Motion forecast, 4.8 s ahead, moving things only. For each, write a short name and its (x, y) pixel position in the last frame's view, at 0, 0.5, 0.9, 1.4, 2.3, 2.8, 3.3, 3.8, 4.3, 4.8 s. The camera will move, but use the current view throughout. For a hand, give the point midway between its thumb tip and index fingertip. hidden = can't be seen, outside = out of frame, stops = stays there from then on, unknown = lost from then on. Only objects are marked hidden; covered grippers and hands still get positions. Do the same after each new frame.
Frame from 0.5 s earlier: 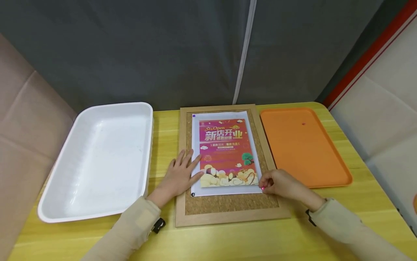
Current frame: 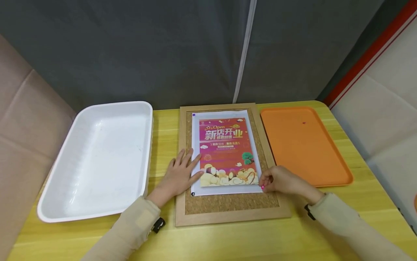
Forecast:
pink thumbtack: (263, 187) (263, 187) (263, 187) (264, 187) (263, 188) (263, 187) (270, 162) (295, 135) (302, 138) (302, 138)
right hand: (262, 192) (263, 192) (263, 191) (264, 191) (262, 192) (264, 191) (272, 164) (296, 134) (303, 135) (302, 136)

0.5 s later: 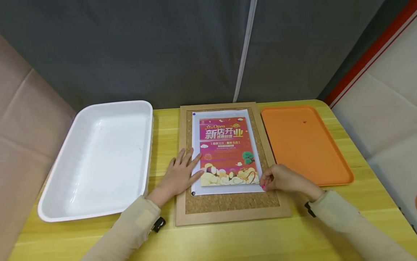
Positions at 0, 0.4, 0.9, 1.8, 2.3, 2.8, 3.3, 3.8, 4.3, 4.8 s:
pink thumbtack: (263, 187) (264, 187) (264, 187) (263, 188) (263, 186) (271, 162) (296, 135) (303, 138) stops
right hand: (263, 191) (264, 191) (264, 190) (263, 191) (264, 190) (272, 164) (297, 134) (304, 134) stops

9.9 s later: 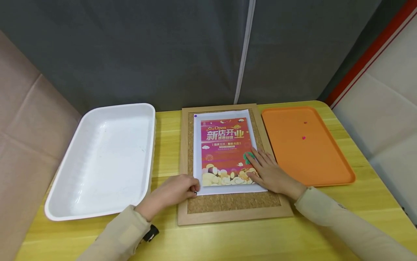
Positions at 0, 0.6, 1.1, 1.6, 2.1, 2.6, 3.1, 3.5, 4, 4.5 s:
metallic thumbtack: (195, 193) (196, 193) (196, 193) (196, 193) (196, 193) (196, 193) (195, 192) (195, 193) (195, 193) (201, 183)
left hand: (197, 196) (196, 197) (196, 197) (196, 197) (194, 197) (193, 197) (193, 197) (193, 197) (193, 197) (202, 185)

